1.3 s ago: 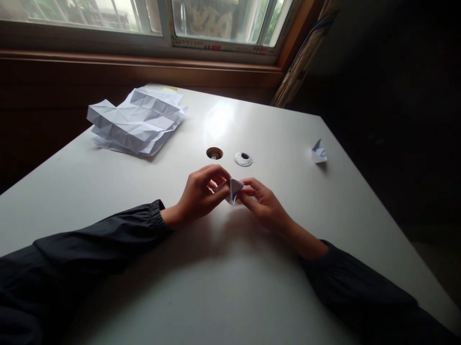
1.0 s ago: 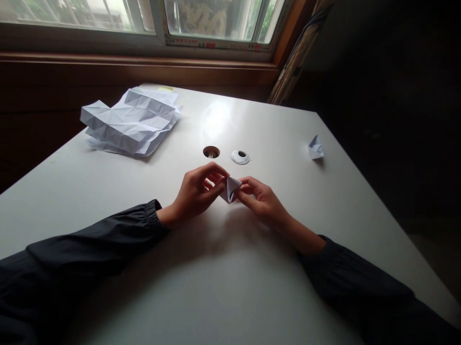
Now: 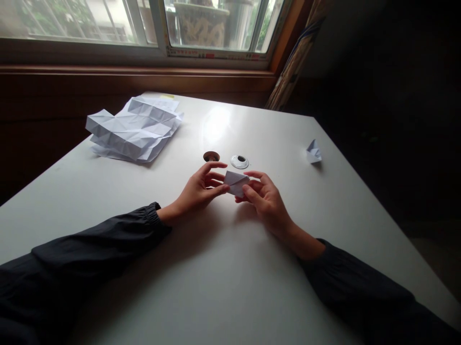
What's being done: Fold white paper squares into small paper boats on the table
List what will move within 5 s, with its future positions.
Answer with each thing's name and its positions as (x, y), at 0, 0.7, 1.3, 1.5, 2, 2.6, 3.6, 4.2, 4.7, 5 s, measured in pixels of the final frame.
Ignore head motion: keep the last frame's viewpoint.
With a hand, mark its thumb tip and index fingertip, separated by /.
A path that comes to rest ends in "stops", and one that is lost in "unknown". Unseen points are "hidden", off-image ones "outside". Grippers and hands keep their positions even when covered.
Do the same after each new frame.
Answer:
white folded paper sheet: (236, 183) (237, 185) (239, 183) (240, 183) (235, 183) (232, 184) (242, 190) (245, 188) stops
left hand: (231, 189)/(228, 169) (230, 184)/(228, 170) (228, 181)/(231, 179) (233, 189)/(232, 185) (232, 188)/(227, 175) (232, 188)/(226, 178) (235, 204)/(231, 191) (236, 202)/(240, 195) (236, 200)/(240, 192) (237, 203)/(241, 191)
right hand: (245, 185)/(245, 175) (247, 181)/(246, 178) (242, 187)/(241, 184) (241, 188)/(238, 185) (237, 194)/(235, 188) (242, 189)/(240, 178) (234, 201)/(241, 178) (240, 195)/(239, 175) (241, 194)/(232, 176) (241, 191)/(232, 176)

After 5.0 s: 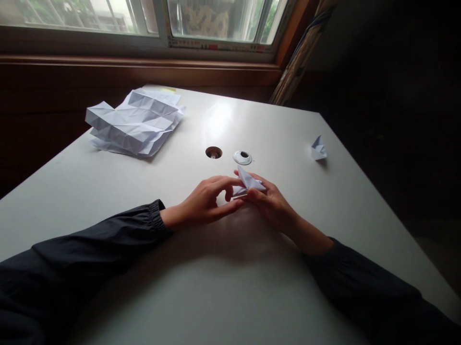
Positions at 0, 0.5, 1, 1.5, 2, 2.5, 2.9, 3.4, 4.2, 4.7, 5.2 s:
white folded paper sheet: (248, 184) (241, 184) (240, 183) (246, 181) (242, 185) (244, 178) (240, 172) (235, 178) (240, 179) (235, 181) (232, 184)
left hand: (243, 202)/(246, 189) (236, 177)/(230, 192) (243, 185)/(240, 189) (240, 192)/(241, 180) (237, 182)/(233, 173) (223, 165)/(222, 159) (238, 189)/(238, 171) (232, 183)/(231, 180) (238, 192)/(236, 164) (238, 206)/(240, 164) (231, 190)/(238, 168)
right hand: (247, 190)/(237, 173) (232, 197)/(242, 167) (232, 197)/(241, 168) (239, 190)/(243, 185) (241, 196)/(237, 188) (258, 179)/(240, 172) (250, 180)/(244, 171) (246, 188)/(248, 178) (251, 184)/(250, 172) (249, 183)/(244, 179) (245, 185)/(239, 184)

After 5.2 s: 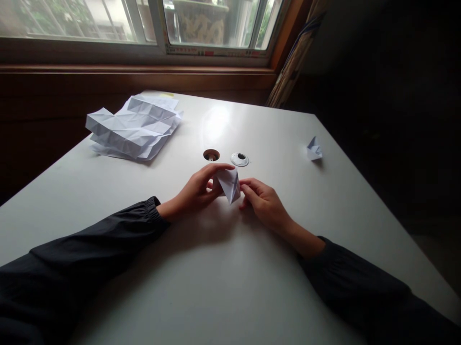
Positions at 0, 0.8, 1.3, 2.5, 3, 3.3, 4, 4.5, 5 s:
white folded paper sheet: (229, 184) (250, 192) (243, 190) (241, 196) (232, 176) (235, 182) (236, 187) (233, 182) (223, 176)
left hand: (227, 189)/(234, 168) (233, 200)/(248, 183) (234, 196)/(240, 173) (231, 193)/(232, 192) (222, 179)/(219, 156) (226, 183)/(223, 153) (230, 179)/(226, 161) (230, 186)/(227, 158) (227, 179)/(226, 157)
right hand: (242, 185)/(236, 184) (244, 189)/(239, 178) (250, 177)/(242, 174) (253, 183)/(246, 175) (254, 177)/(248, 186) (247, 184)/(249, 194) (264, 174)/(257, 172) (254, 177)/(240, 179) (245, 187)/(244, 169)

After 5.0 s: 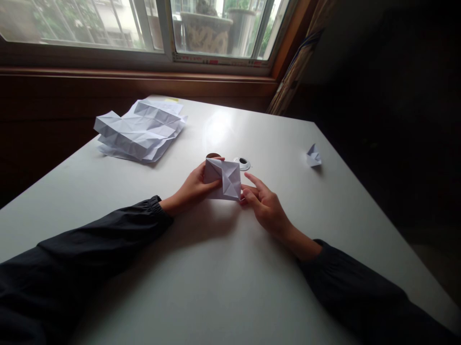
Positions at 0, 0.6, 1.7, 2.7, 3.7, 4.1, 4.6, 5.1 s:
white folded paper sheet: (223, 179) (229, 180) (239, 193) (244, 170) (238, 187) (239, 196) (239, 201) (238, 191)
left hand: (227, 182)/(227, 161) (226, 186)/(229, 162) (217, 186)/(234, 167) (236, 180)/(231, 177) (242, 199)/(240, 175) (240, 195)/(241, 176) (240, 197)/(240, 176) (236, 183)/(234, 171)
right hand: (245, 190)/(245, 173) (248, 187)/(240, 178) (246, 190)/(238, 188) (253, 183)/(251, 175) (243, 187)/(242, 179) (235, 195)/(240, 184) (235, 193)/(242, 183) (246, 184)/(252, 177)

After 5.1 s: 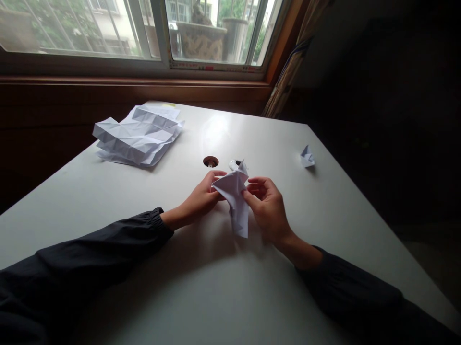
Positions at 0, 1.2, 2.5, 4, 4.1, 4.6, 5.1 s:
white folded paper sheet: (235, 196) (232, 191) (242, 183) (28, 21) (48, 12) (121, 129) (136, 134)
left hand: (233, 189)/(230, 177) (226, 181)/(225, 173) (205, 173)/(203, 161) (17, 37)/outside (28, 27)/(27, 3) (117, 154)/(130, 150) (121, 169)/(130, 161)
right hand: (242, 190)/(248, 183) (248, 186)/(244, 183) (279, 173)/(280, 168) (278, 174)/(276, 169) stops

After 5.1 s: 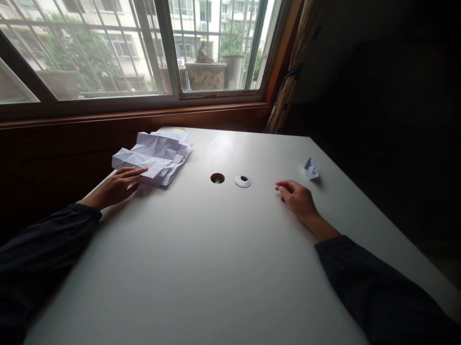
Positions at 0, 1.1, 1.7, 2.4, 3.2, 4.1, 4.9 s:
small white paper boat: (311, 171) (312, 167) (236, 199) (235, 210) (233, 210) (237, 201) (235, 211)
left hand: (142, 187)/(149, 180) (179, 197)/(183, 195) (221, 198)/(226, 184) (229, 210)/(227, 207) (232, 210)/(229, 208) (231, 211)/(230, 194) (234, 211)/(233, 203)
right hand: (280, 187)/(277, 185) (309, 182)/(310, 180) (254, 205)/(251, 202) (244, 210)/(238, 204) (241, 212)/(233, 209) (242, 206)/(241, 206) (234, 217)/(230, 205)

